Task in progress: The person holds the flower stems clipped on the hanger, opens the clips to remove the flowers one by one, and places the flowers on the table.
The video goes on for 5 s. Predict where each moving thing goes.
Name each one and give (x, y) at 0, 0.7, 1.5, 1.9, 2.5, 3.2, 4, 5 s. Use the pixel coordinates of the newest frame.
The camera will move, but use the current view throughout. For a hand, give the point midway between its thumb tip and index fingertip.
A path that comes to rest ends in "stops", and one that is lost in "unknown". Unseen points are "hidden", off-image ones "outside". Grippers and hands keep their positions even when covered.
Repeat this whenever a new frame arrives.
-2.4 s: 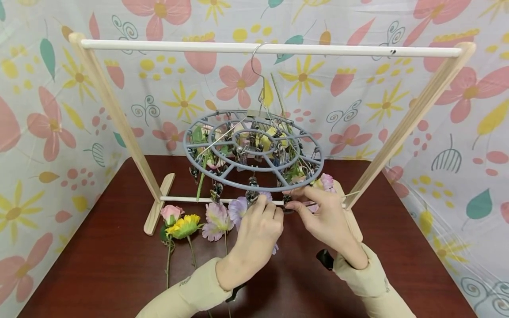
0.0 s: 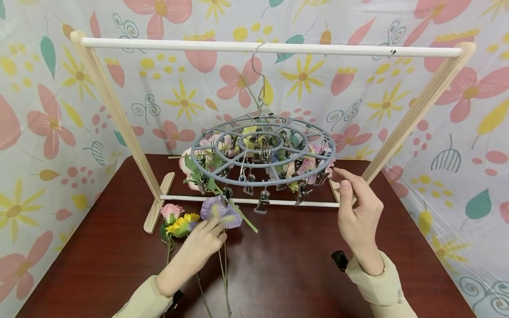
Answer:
purple artificial flower: (221, 212) (212, 218) (234, 251) stops
pale pink rose with leafy stem: (198, 172) (198, 172) (207, 201) (217, 203) (222, 206) (226, 204) (240, 205) (236, 204)
left hand: (228, 237) (221, 242) (227, 228) (235, 225) (240, 225) (239, 221) (248, 212) (252, 216)
right hand: (348, 173) (334, 180) (316, 186) (313, 203) (280, 211) (278, 205) (275, 212) (261, 205)

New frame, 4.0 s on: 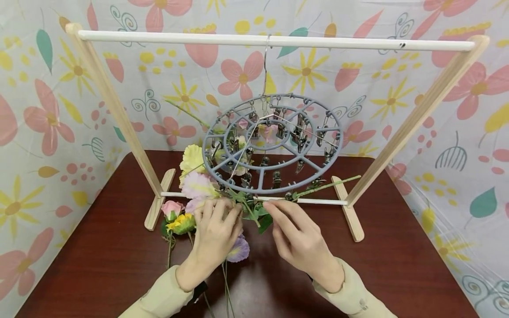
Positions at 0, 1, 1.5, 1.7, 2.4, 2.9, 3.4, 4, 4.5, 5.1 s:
pale pink rose with leafy stem: (243, 206) (239, 204) (241, 204) (242, 205) (251, 225) (246, 234) (231, 235) (217, 239) (204, 253) (221, 281)
left hand: (249, 210) (254, 215) (253, 213) (255, 215) (252, 222) (247, 229) (237, 231) (221, 231) (213, 236) (216, 241)
right hand: (278, 212) (263, 204) (266, 202) (267, 201) (277, 199) (296, 199) (309, 178) (320, 172) (330, 164) (339, 156)

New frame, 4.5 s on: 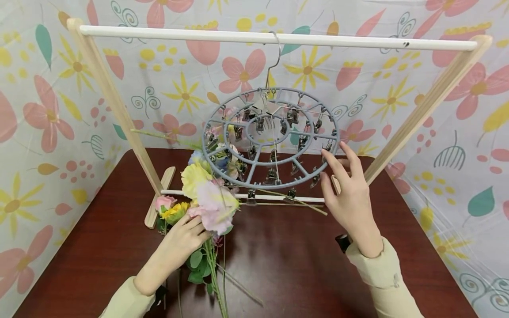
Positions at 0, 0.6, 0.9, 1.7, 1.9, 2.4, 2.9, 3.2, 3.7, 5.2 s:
pale pink rose with leafy stem: (208, 252) (227, 278) stops
left hand: (215, 234) (217, 239) (218, 238) (250, 214) (254, 210) (263, 211) (260, 214) stops
right hand: (333, 163) (342, 155) (347, 155) (329, 174) (330, 174) (335, 171) (349, 196) (293, 211) (283, 205) (273, 200)

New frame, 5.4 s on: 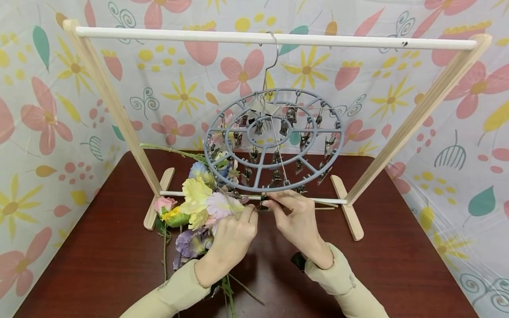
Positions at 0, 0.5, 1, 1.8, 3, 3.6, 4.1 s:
pale lilac-pink artificial flower: (223, 208) (222, 209) (217, 215) (223, 213) (250, 215) stops
pale yellow artificial flower: (196, 200) (196, 200) (196, 200) (196, 200) (209, 204) (214, 213) (216, 214)
left hand: (258, 214) (250, 224) (246, 230) (239, 242) (250, 205) (255, 209) (261, 211)
right hand: (274, 199) (277, 198) (284, 204) (310, 184) (327, 173) (290, 200) (264, 202)

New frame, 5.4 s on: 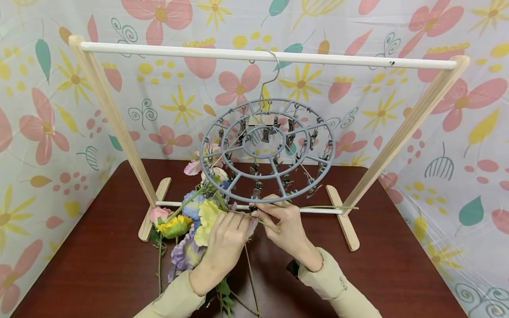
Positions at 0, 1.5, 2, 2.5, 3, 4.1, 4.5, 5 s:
pale yellow artificial flower: (208, 222) (202, 216) (190, 216) (187, 228) (187, 233) stops
blue artificial flower: (195, 204) (195, 204) (195, 204) (195, 204) (195, 204) (195, 204) (221, 213) (234, 200)
left hand: (257, 218) (244, 228) (223, 234) (226, 242) (233, 240) (236, 243) (237, 230) (255, 217)
right hand: (260, 208) (299, 198) (313, 194) (320, 187) (326, 181) (303, 202) (313, 196) (320, 188)

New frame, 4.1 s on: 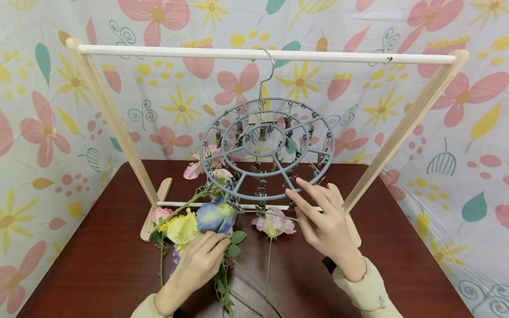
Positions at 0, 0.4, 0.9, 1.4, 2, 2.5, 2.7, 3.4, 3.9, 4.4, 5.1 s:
blue artificial flower: (216, 216) (217, 212) (229, 199) (233, 195) (231, 199) (227, 201) (228, 203) (226, 200) (229, 199) (230, 201) (223, 211)
left hand: (236, 242) (237, 229) (255, 216) (255, 215) (254, 215) (255, 220) (256, 221) (257, 218) (258, 218) (256, 218) (253, 229)
right hand: (302, 200) (312, 194) (319, 186) (336, 185) (289, 235) (261, 220) (260, 214) (261, 212) (262, 212) (265, 207) (277, 218)

